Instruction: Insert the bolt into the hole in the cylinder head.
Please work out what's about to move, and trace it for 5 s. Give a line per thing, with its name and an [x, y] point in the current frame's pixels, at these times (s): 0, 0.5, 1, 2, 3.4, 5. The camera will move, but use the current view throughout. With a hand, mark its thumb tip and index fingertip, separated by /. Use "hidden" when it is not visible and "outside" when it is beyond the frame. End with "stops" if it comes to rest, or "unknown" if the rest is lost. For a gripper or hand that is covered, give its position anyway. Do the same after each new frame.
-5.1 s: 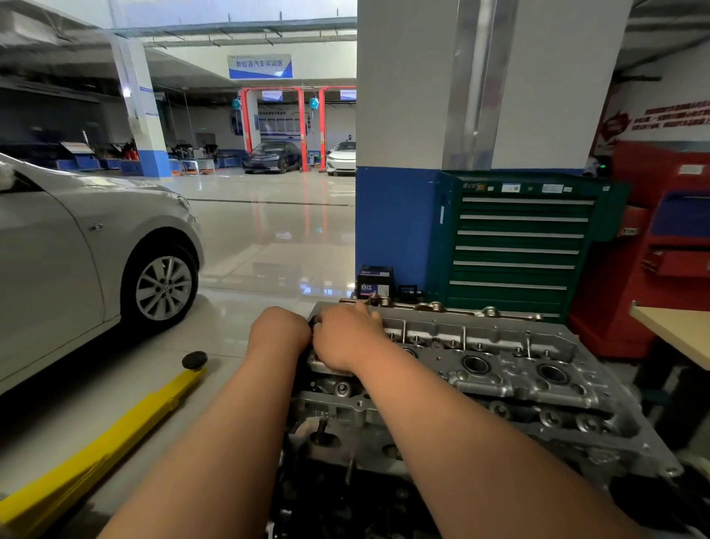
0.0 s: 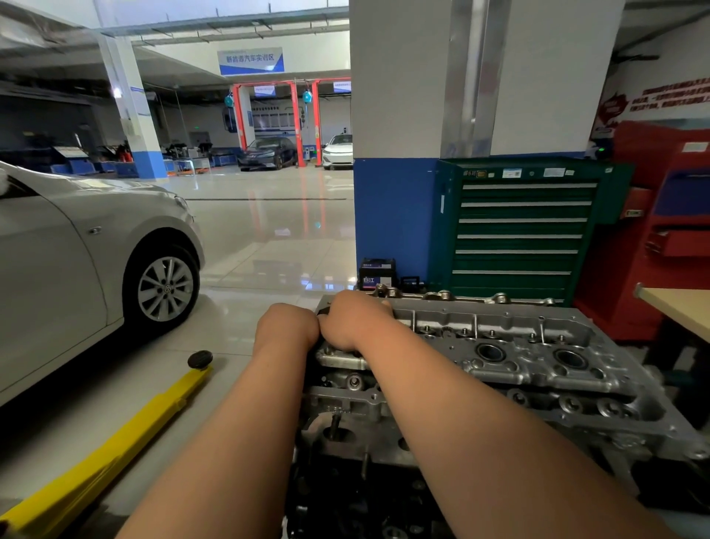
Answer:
left hand: [299, 318]/[300, 331] [296, 321]/[299, 331] outside/[692, 329] unknown
right hand: [330, 315]/[339, 329] [334, 320]/[333, 325] outside unknown

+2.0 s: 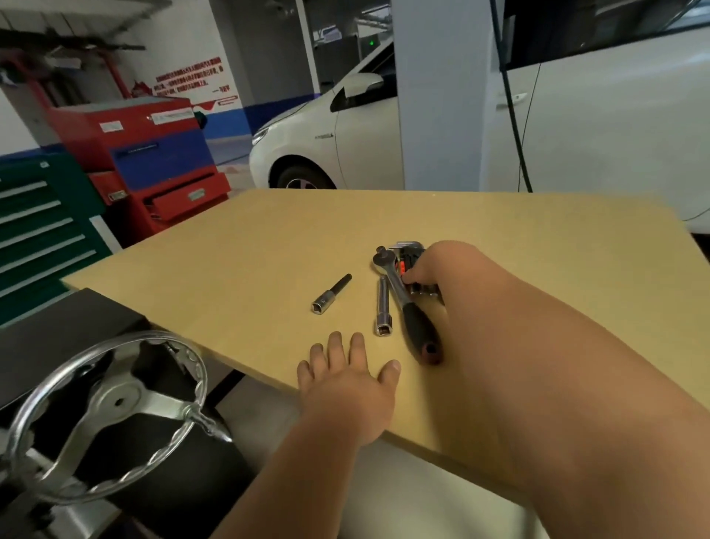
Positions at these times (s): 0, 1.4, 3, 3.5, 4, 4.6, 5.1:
bunch of long steel bolts: [427, 284] [494, 280] [292, 342] outside hidden hidden hidden
long steel bolt: hidden hidden [369, 258] outside outside outside outside
left hand: [388, 355]/[351, 324] [394, 354]/[355, 327] [264, 306]/[265, 327] outside unknown
right hand: [407, 280]/[430, 283] [482, 265]/[479, 281] [393, 269]/[380, 279] outside outside outside outside

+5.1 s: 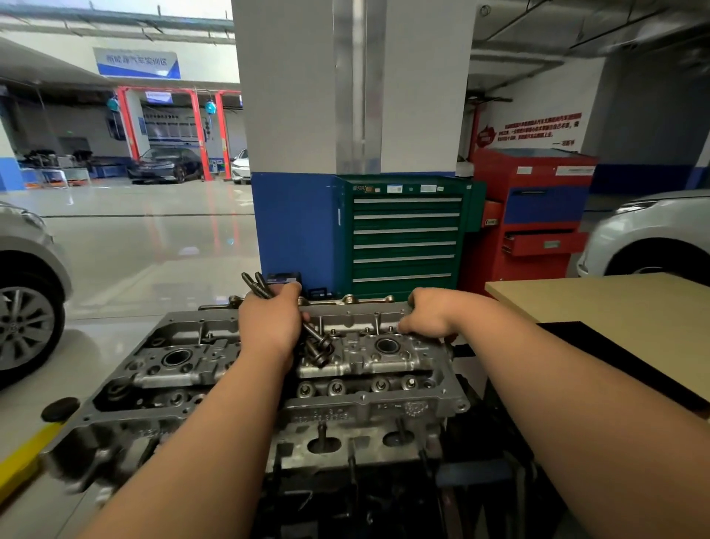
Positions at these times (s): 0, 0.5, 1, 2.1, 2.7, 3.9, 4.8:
long steel bolt: hidden hidden hidden [361, 306] [353, 309] [352, 330] [356, 329]
left hand: [294, 282]/[295, 288] [294, 286]/[296, 291] [300, 286]/[304, 295] [265, 263]/[275, 291] [265, 264]/[276, 294] [268, 264]/[277, 297] [269, 265]/[280, 298]
right hand: [395, 326]/[412, 313] [401, 325]/[412, 331] [404, 316]/[414, 319] [366, 279]/[359, 278] [350, 281]/[331, 286] [338, 329]/[359, 301] [347, 315]/[359, 295]

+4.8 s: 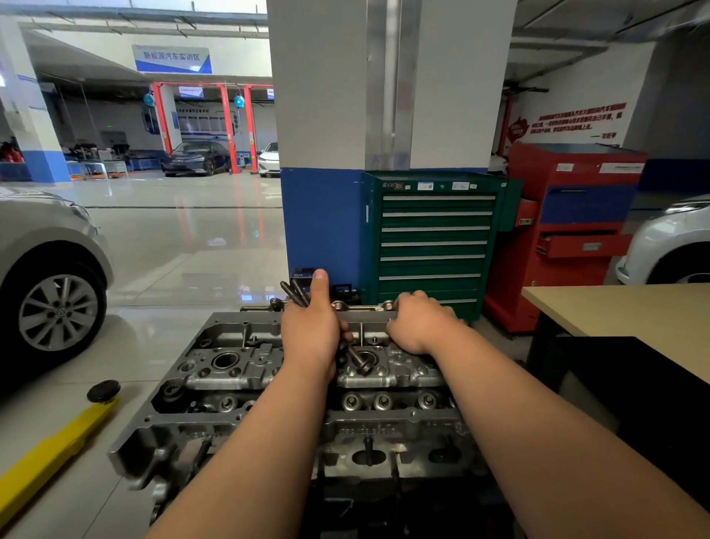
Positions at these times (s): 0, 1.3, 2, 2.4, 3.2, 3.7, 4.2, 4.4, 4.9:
bunch of long steel bolts: [328, 327] [308, 318] [312, 316] [312, 317] [312, 317] [312, 318] [242, 310] [233, 299] hidden
long steel bolt: hidden [422, 369] [403, 393] [396, 391] [406, 390] [409, 387] [394, 382] [403, 390] [403, 390]
left hand: [314, 271]/[321, 302] [300, 288]/[317, 292] [304, 286]/[321, 293] [305, 287]/[321, 294] [306, 287]/[322, 295] [306, 288]/[324, 297] [233, 279]/[246, 285] [211, 262]/[243, 264] [182, 263]/[217, 265]
right hand: [387, 322]/[398, 301] [420, 334]/[419, 348] [391, 394]/[383, 325] [380, 380]/[384, 331] [388, 366]/[388, 337] [398, 397]/[389, 374] [392, 393]/[379, 374] [273, 309]/[278, 302] [261, 305]/[256, 313]

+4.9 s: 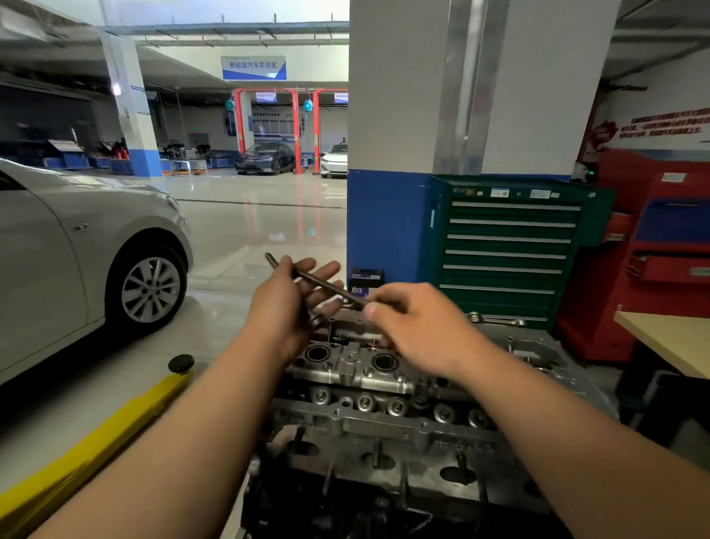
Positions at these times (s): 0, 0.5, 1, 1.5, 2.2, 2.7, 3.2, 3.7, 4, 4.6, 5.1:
long steel bolt: [331, 288] [350, 349] [339, 371] [344, 388] stops
long steel bolt: [292, 288] [246, 308] [240, 301] [248, 297] [255, 296] [295, 292] [332, 324] [349, 329] [352, 329] [353, 336] [355, 338]
left hand: [284, 257]/[314, 261] [249, 290]/[267, 297] [242, 288]/[259, 292] [251, 282]/[269, 288] [264, 282]/[276, 291] [297, 296]/[300, 282] [335, 315]/[347, 315] [347, 324]/[341, 322] [360, 319]/[359, 317] [368, 329]/[348, 322] [376, 327]/[355, 331]
right hand: [361, 304]/[355, 312] [353, 295]/[346, 311] [324, 344]/[315, 351] [323, 385]/[328, 328] [324, 379]/[329, 333] [316, 364]/[334, 333] [437, 324]/[465, 312] [443, 319]/[460, 317] [450, 317]/[462, 316] [452, 316]/[461, 320] [453, 316]/[460, 322]

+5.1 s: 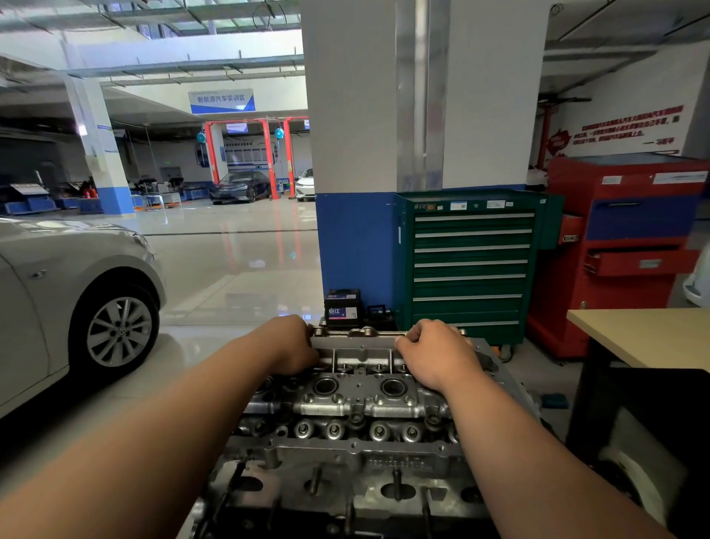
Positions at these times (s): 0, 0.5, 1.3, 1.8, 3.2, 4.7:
left hand: [322, 351]/[302, 357] [337, 319]/[328, 335] [295, 322]/[296, 339] [313, 353]/[306, 356] [378, 346]/[361, 349] [476, 346]/[464, 350]
right hand: [395, 333]/[405, 338] [398, 335]/[403, 345] [400, 336]/[406, 348] [403, 336]/[405, 343] [402, 341]/[414, 348] [499, 389]/[487, 375]

